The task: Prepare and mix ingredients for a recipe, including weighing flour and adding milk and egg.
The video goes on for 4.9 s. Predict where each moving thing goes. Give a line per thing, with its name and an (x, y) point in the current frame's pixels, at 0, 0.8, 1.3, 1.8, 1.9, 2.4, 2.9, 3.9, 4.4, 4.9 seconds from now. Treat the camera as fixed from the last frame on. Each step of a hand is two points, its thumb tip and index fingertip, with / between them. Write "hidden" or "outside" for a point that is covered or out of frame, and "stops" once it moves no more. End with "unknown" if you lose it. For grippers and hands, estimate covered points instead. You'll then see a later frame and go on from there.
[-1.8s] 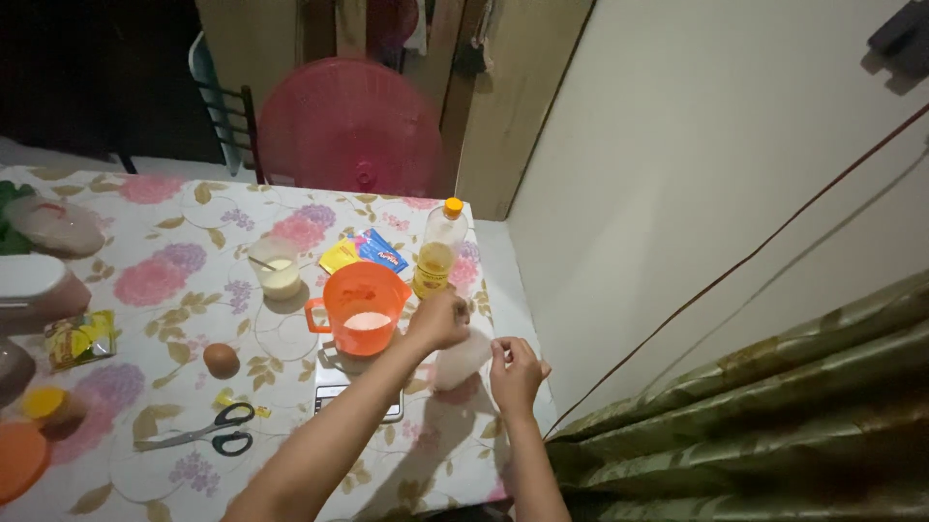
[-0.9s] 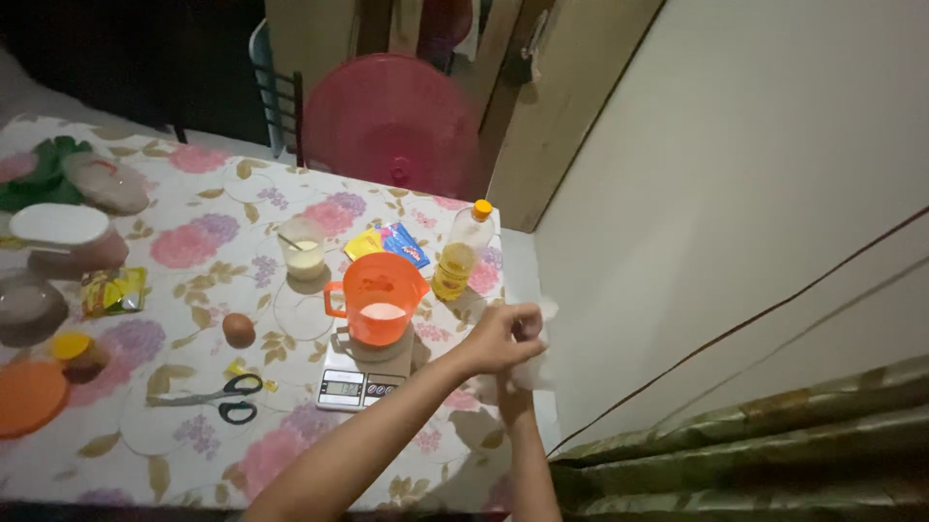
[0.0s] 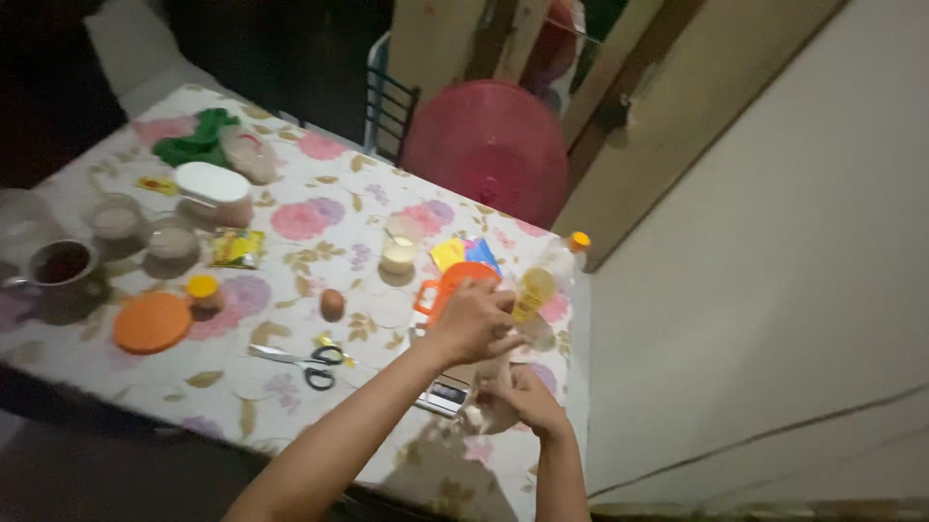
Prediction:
small clear plastic bag of white powder: (493, 380) (347, 296) (333, 320) (347, 330) (348, 331) (354, 311) (343, 312) (324, 322) (328, 312) (321, 286)
left hand: (527, 344)/(506, 332) (343, 285)/(342, 290) (349, 313)/(342, 308) (355, 321)/(357, 316) (354, 322)/(359, 317) (357, 303)/(357, 300) (345, 313)/(351, 294) (332, 297)/(335, 292) (334, 295)/(339, 292) (328, 285)/(325, 276)
right hand: (489, 385)/(484, 387) (355, 292)/(355, 289) (349, 312)/(347, 315) (360, 306)/(371, 292) (364, 310)/(369, 311) (361, 306)/(357, 304) (353, 316)/(352, 311) (342, 301)/(338, 303) (346, 293)/(345, 289) (332, 267)/(333, 263)

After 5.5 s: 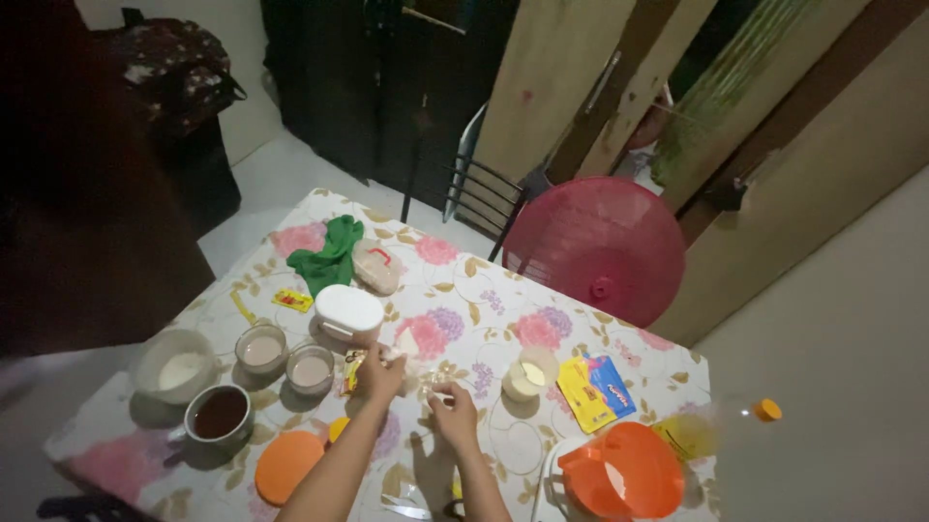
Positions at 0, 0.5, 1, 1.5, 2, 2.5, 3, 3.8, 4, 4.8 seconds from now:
orange measuring jug: (624, 471) (624, 471) (624, 471) (607, 473) (518, 423) (430, 403) (421, 411) (430, 419) stops
left hand: (406, 355)/(386, 352) (441, 365)/(423, 349) (565, 431)/(556, 419) (567, 471)/(552, 476) (478, 412)/(459, 432) (392, 395)/(384, 409) (388, 410)/(383, 416) (408, 416)/(386, 416) (420, 402)/(399, 389) (458, 374)/(448, 356)
right hand: (429, 397)/(435, 387) (484, 395)/(492, 388) (692, 485)/(704, 496) (656, 501)/(644, 476) (580, 453)/(566, 423) (481, 429)/(487, 420) (474, 432)/(482, 422) (481, 427)/(488, 420) (498, 422)/(507, 416) (514, 376)/(570, 350)

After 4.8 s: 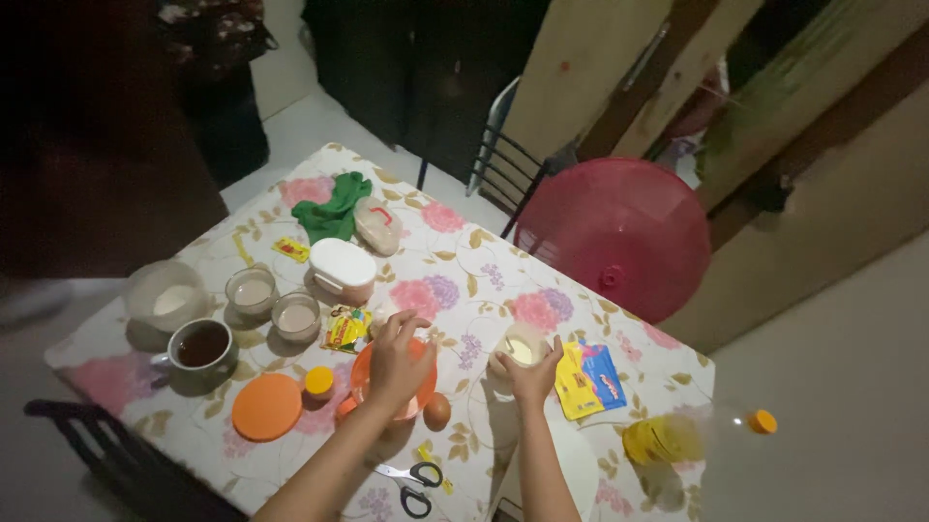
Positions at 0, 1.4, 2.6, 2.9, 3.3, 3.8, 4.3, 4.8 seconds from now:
clear plastic cup of pale mixture: (520, 352) (386, 345) (374, 333) (377, 332) (376, 334) (369, 334) (371, 333) (363, 331)
metal spoon: (511, 348) (390, 346) (400, 324) (404, 330) (410, 334) (405, 324) (405, 330) (400, 337)
left hand: (433, 342)/(425, 323) (406, 368)/(397, 304) (390, 361)/(391, 300) (388, 358)/(393, 296) (385, 356)/(384, 297) (385, 359)/(380, 295) (382, 359)/(378, 296) (383, 362)/(368, 298)
right hand: (497, 353)/(560, 335) (426, 341)/(432, 322) (404, 335)/(397, 323) (412, 338)/(408, 333) (427, 339)/(425, 334) (411, 327)/(410, 316) (411, 331)/(411, 320) (478, 340)/(472, 329)

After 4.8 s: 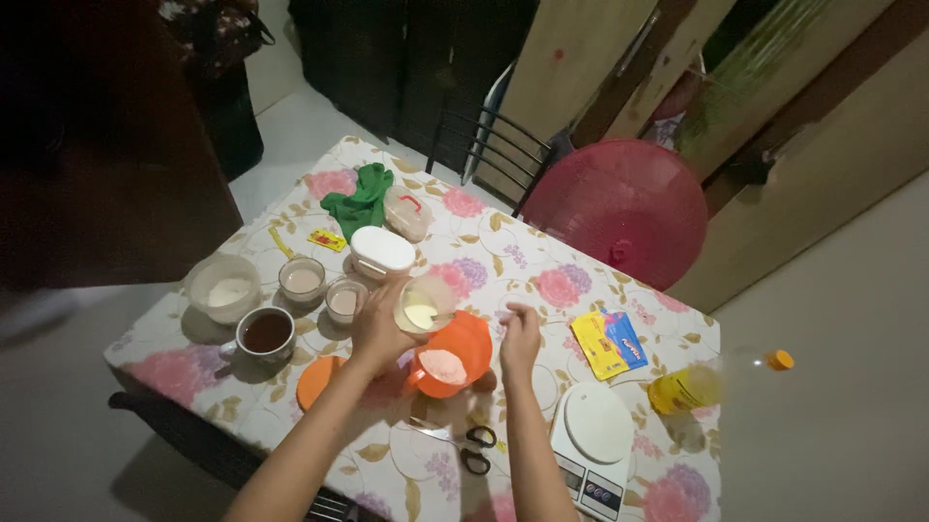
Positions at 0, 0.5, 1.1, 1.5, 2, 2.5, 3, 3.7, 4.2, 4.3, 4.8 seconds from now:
orange measuring jug: (451, 355) (451, 355) (451, 355) (454, 360) (491, 366) (499, 359) stops
clear plastic cup of pale mixture: (424, 306) (422, 297) (415, 294) (416, 302) (448, 312) (471, 316) (480, 321) (468, 305) (465, 301) (472, 299) (489, 304)
metal spoon: (440, 316) (413, 313) (408, 309) (408, 317) (437, 325) (459, 325) (480, 329) (484, 310) (462, 314) (463, 303) (480, 303)
brown egg: hidden (485, 381) (507, 378) hidden hidden hidden (544, 385) (544, 385) hidden hidden hidden
left hand: (429, 339)/(411, 280) (427, 334)/(408, 274) (422, 329)/(401, 271) (423, 335)/(403, 279) (450, 342)/(436, 289) (465, 344)/(458, 291) (473, 345)/(470, 295) (467, 338)/(450, 283) (465, 333)/(450, 291) (472, 331)/(457, 291) (490, 335)/(473, 293)
right hand: (509, 316)/(503, 306) (473, 382)/(479, 374) (510, 354)/(511, 346) (490, 350)/(489, 354) (525, 357)/(524, 354) (514, 351)/(521, 339) (469, 344)/(469, 337) (485, 302)/(498, 291) (524, 313)/(535, 310) (530, 318)/(541, 313) (533, 325)/(541, 321)

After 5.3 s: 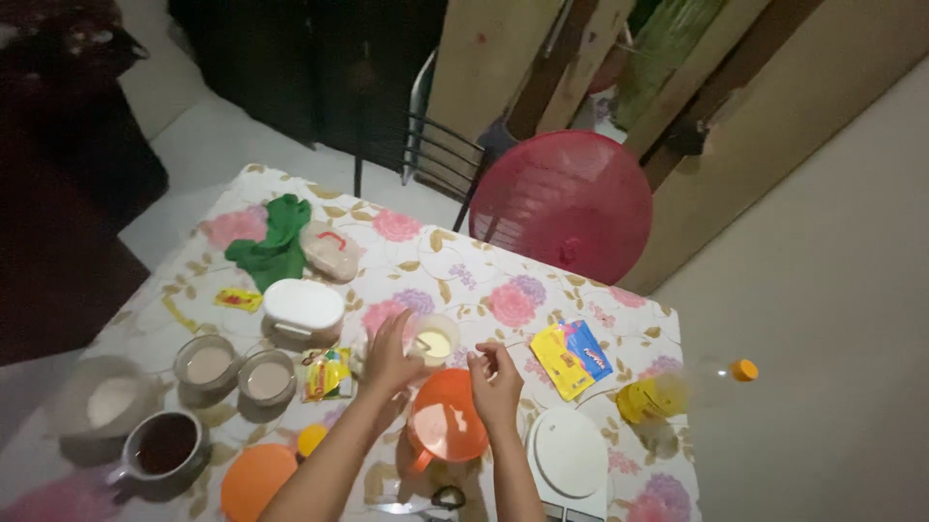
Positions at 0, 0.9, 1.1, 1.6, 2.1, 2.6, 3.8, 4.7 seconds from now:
small spice jar: (314, 448) (320, 433) (326, 404) (437, 401) (465, 430) (458, 415) (464, 422) (450, 400)
yellow jar lid: (312, 439) (315, 426) (336, 393) (454, 380) (486, 424) (475, 423) (479, 418) (488, 444)
left hand: (425, 361)/(406, 308) (272, 383)/(261, 359) (290, 371)/(302, 355) (445, 396)/(448, 370) (487, 429)/(474, 390) (478, 432)/(480, 398) (483, 431)/(473, 387) (472, 420)/(463, 379)
right hand: (473, 355)/(479, 347) (310, 435)/(320, 409) (322, 402)/(343, 376) (488, 353)/(448, 357) (461, 395)/(483, 394) (456, 428)/(459, 388) (463, 407)/(495, 408) (477, 446)/(498, 431)

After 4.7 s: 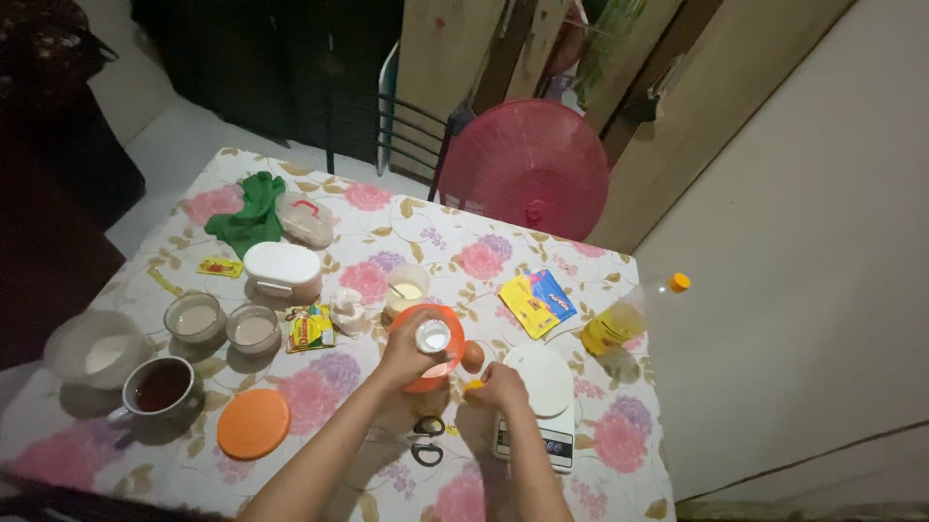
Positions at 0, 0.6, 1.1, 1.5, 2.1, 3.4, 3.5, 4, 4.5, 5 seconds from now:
small spice jar: (433, 338) (421, 328) (414, 313) (417, 311) stops
left hand: (455, 357)/(444, 322) (427, 342)/(431, 309) (425, 322)/(426, 301) stops
right hand: (466, 393)/(486, 380) (474, 353)/(479, 346) (443, 338)/(424, 317) (446, 339)/(426, 319) (449, 338)/(428, 321) stops

